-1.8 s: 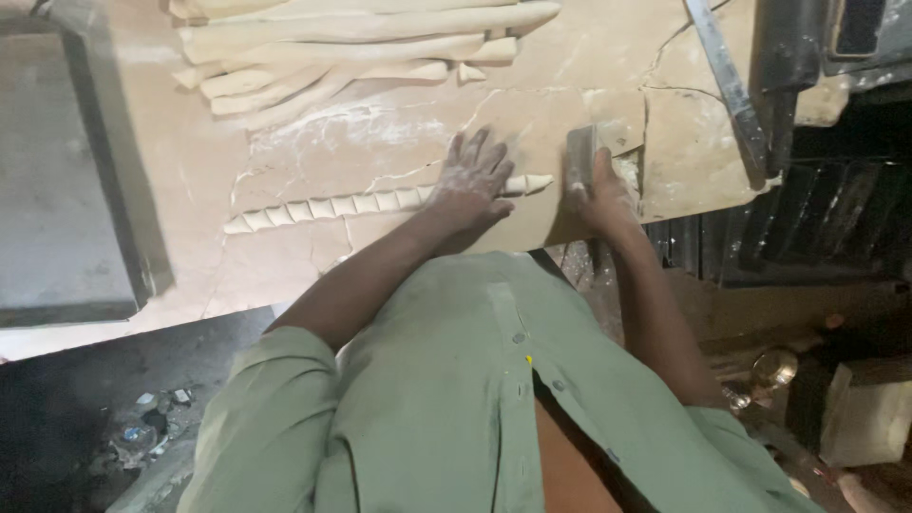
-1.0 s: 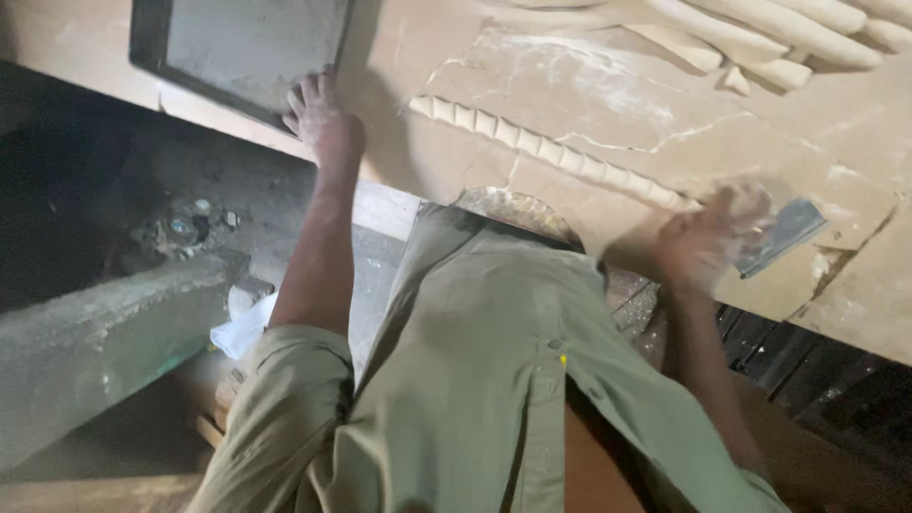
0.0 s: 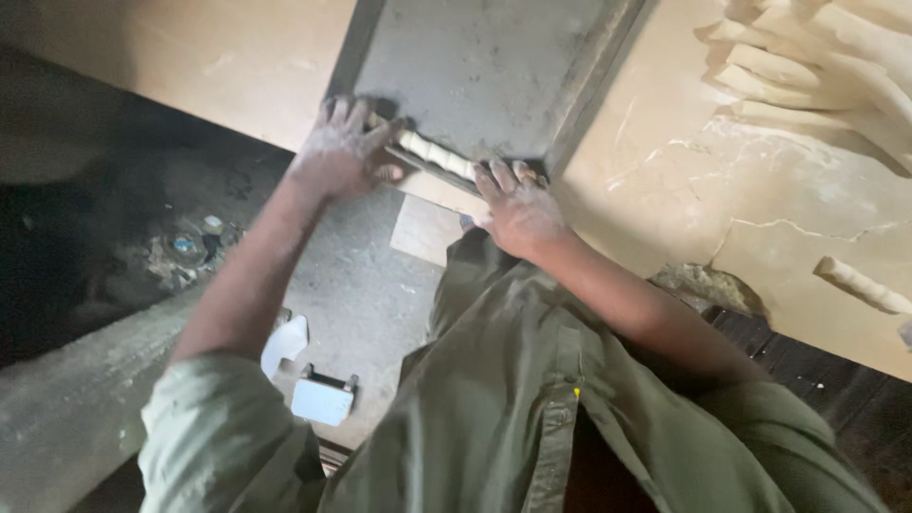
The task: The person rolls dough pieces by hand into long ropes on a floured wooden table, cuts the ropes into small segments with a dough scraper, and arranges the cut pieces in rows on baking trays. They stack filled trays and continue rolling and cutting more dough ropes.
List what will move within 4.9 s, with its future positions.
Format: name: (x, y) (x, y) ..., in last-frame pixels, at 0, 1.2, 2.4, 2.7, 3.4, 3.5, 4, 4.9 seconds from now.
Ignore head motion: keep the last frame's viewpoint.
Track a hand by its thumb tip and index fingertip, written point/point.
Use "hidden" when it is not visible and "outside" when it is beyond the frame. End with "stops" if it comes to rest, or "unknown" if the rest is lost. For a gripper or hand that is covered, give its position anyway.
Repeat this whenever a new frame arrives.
short segmented dough strip: (864, 286) (878, 286) (394, 120) stops
long dough rope: hidden hidden hidden hidden (828, 137) (828, 137) (814, 141) (761, 203)
left hand: (413, 166)/(413, 116) (792, 285)/(815, 255) (420, 137)/(417, 117) (679, 174)/(709, 129) (802, 112)/(836, 50) (802, 105)/(850, 48) (776, 89)/(797, 57) (841, 181)/(870, 130)
right hand: (490, 211)/(489, 163) (812, 283)/(833, 261) (674, 227)/(706, 194) (811, 303)/(862, 296) (870, 171)/outside (844, 165)/(882, 127) (870, 179)/(893, 157) (885, 184)/outside

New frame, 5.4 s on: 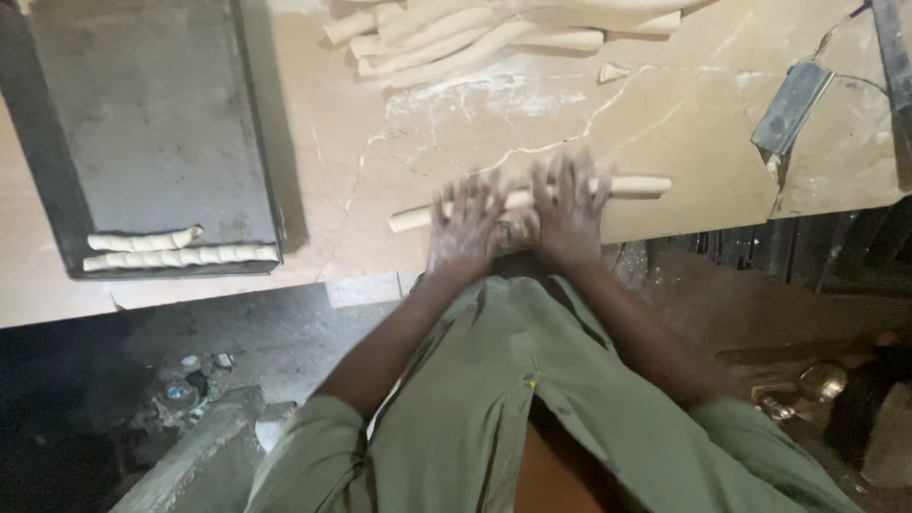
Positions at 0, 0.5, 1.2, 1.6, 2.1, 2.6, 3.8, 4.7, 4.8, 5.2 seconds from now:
metal dough scraper: (791, 110) (791, 110) (791, 110) (791, 110) (567, 151) (420, 172) (524, 170) (585, 170) (618, 169) (631, 164)
long dough rope: (527, 197) (532, 194) (524, 162) (511, 200) (506, 173) (494, 179) (503, 180) (512, 178) stops
left hand: (509, 223)/(508, 172) (465, 227)/(469, 178) (413, 169)/(385, 127) (475, 239)/(459, 197) (391, 194)/(386, 173) (390, 201)/(387, 171) (488, 196)/(487, 157) (557, 192)/(553, 159) (561, 191)/(559, 158) (601, 189)/(597, 157)
right hand: (523, 200)/(540, 148) (597, 200)/(621, 161) (604, 168)/(634, 116) (730, 133)/(814, 121) (552, 188)/(562, 159) (423, 205)/(429, 151) (520, 194)/(541, 139) (598, 196)/(612, 153) (614, 196)/(625, 159) (636, 197)/(650, 165)

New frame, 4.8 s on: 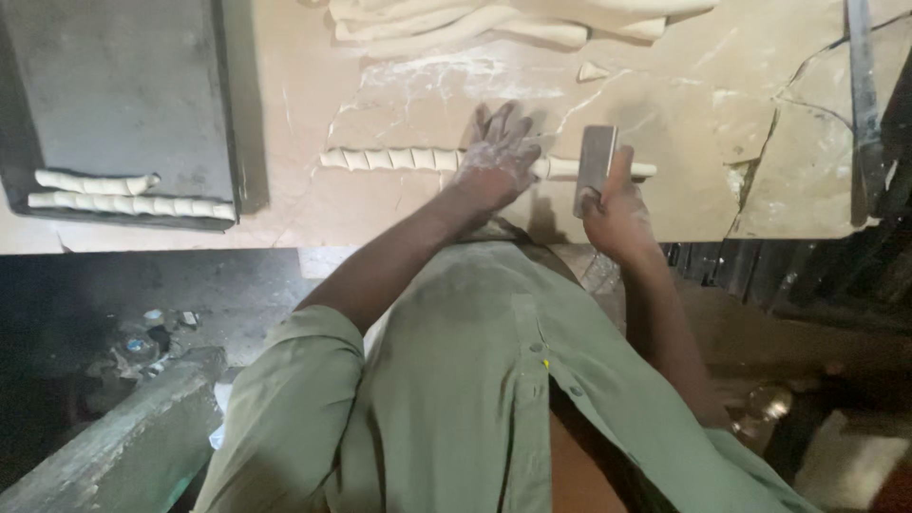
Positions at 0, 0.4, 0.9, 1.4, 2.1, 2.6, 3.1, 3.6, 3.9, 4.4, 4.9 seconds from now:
metal dough scraper: (594, 167) (607, 162) (639, 163) (691, 168) stops
long dough rope: (487, 161) (491, 162) (496, 162) (496, 162) (435, 156) (151, 169) (142, 172) stops
short segmented dough strip: hidden hidden hidden hidden (612, 166) (612, 166) (612, 166) (612, 166) (549, 168) (202, 198) (191, 187)
left hand: (536, 181)/(538, 148) (575, 184)/(575, 152) (612, 186)/(612, 157) (612, 179)/(611, 139) (420, 163)/(422, 125) (145, 180)/(143, 144) (291, 174)/(298, 135) (514, 173)/(518, 149) (520, 172)/(532, 150) (209, 206)/(192, 169) (289, 152)/(273, 104)
right hand: (587, 193)/(603, 158) (608, 197)/(626, 167) (636, 193)/(672, 152) (618, 182)/(633, 156) (472, 179)/(481, 136) (247, 192)/(232, 158) (377, 196)/(384, 159) (636, 194)/(649, 172) (568, 181)/(567, 152) (256, 214)/(241, 191) (443, 125)/(460, 77)

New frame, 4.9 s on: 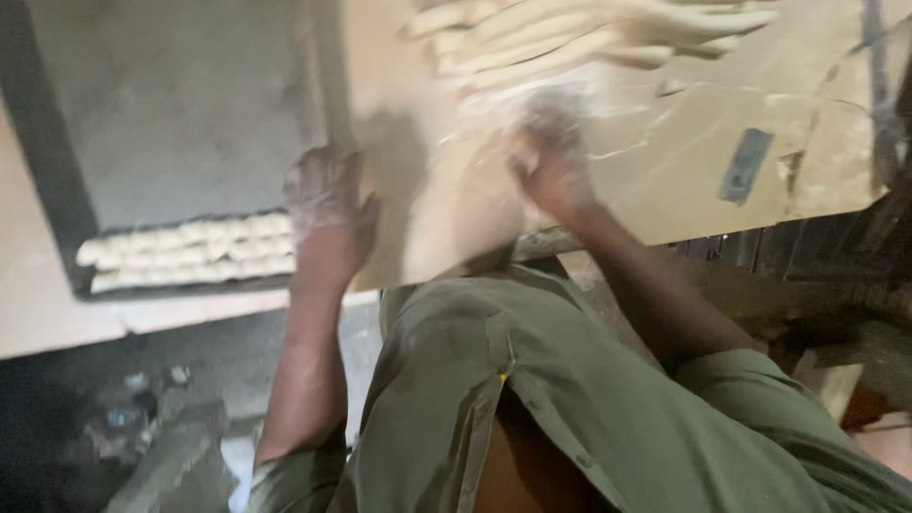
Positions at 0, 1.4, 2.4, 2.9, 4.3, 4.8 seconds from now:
long dough rope: hidden (588, 175) (577, 121) (564, 171) (563, 222) (585, 143)
left hand: (383, 201)/(366, 154) (657, 215)/(667, 174) (585, 106)/(585, 44) (535, 183)/(521, 127) (507, 257)/(475, 227) (498, 106)/(470, 58)
right hand: (512, 155)/(530, 108) (677, 150)/(670, 119) (588, 78)/(614, 24) (555, 152)/(577, 104) (628, 248)/(640, 206) (669, 134)/(702, 91)

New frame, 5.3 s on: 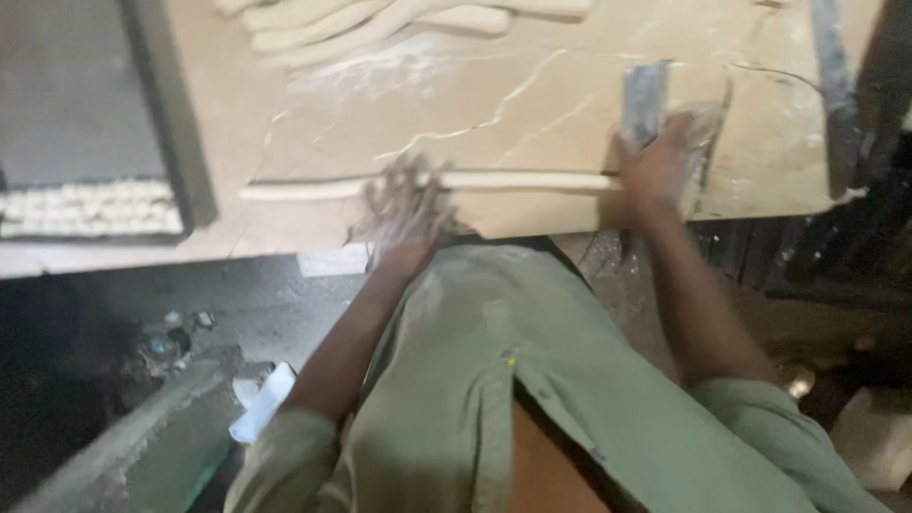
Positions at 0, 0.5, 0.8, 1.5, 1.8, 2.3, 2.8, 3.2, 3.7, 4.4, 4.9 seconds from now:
metal dough scraper: (644, 104) (400, 180) (291, 174) (356, 152) (380, 152) (425, 154) (471, 154) (506, 154) (547, 157) (600, 157) (631, 154)
long dough rope: (456, 181) (456, 155) (441, 159) (421, 161) (431, 161) (432, 161) (440, 159) (451, 161) (443, 159) stops
left hand: (441, 219)/(431, 174) (272, 171)/(271, 155) (275, 185)/(274, 158) (317, 178)/(318, 143) (342, 182)/(339, 142) (381, 180)/(380, 131) (425, 180)/(426, 140) (452, 176)/(453, 148) (491, 177)/(492, 146) (563, 176)/(563, 150) (603, 178)/(608, 152)
right hand: (614, 128)/(686, 106) (398, 204)/(415, 159) (306, 206)/(301, 152) (365, 187)/(378, 131) (379, 184)/(389, 126) (421, 182)/(442, 128) (467, 181)/(491, 127) (500, 182)/(527, 129) (540, 184)/(569, 140) (590, 189)/(622, 146) (625, 178)/(667, 138)

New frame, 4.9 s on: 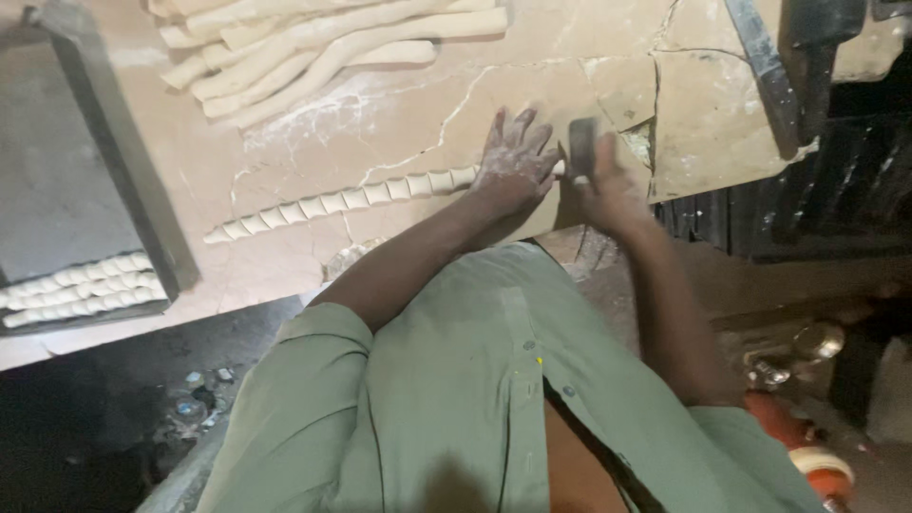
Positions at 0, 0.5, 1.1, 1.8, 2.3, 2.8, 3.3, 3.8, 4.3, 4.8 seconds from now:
metal dough scraper: (581, 150) (585, 102) stops
long dough rope: (399, 190) (382, 197) (382, 197) (382, 197) (276, 185) (97, 248) (107, 250) stops
short segmented dough strip: hidden hidden hidden hidden (471, 172) (471, 172) (471, 172) (484, 171) (120, 202) (51, 246)
small dough end piece: hidden (582, 116) (497, 36) (512, 52) hidden hidden hidden hidden hidden hidden
left hand: (557, 178)/(558, 152) (577, 126)/(576, 117) (483, 42)/(487, 18) (268, 215)/(235, 179) (256, 200)/(250, 163) (87, 259)/(65, 224) (175, 227)/(147, 195) (478, 194)/(477, 153) (137, 213)/(117, 188) (86, 235)/(52, 215)
right hand: (579, 174)/(612, 129) (594, 116)/(599, 98) (591, 29)/outside (430, 153)/(437, 106) (301, 199)/(304, 168) (141, 252)/(135, 218) (254, 259)/(239, 229) (494, 186)/(506, 144) (164, 209)/(141, 181) (226, 243)/(211, 211)

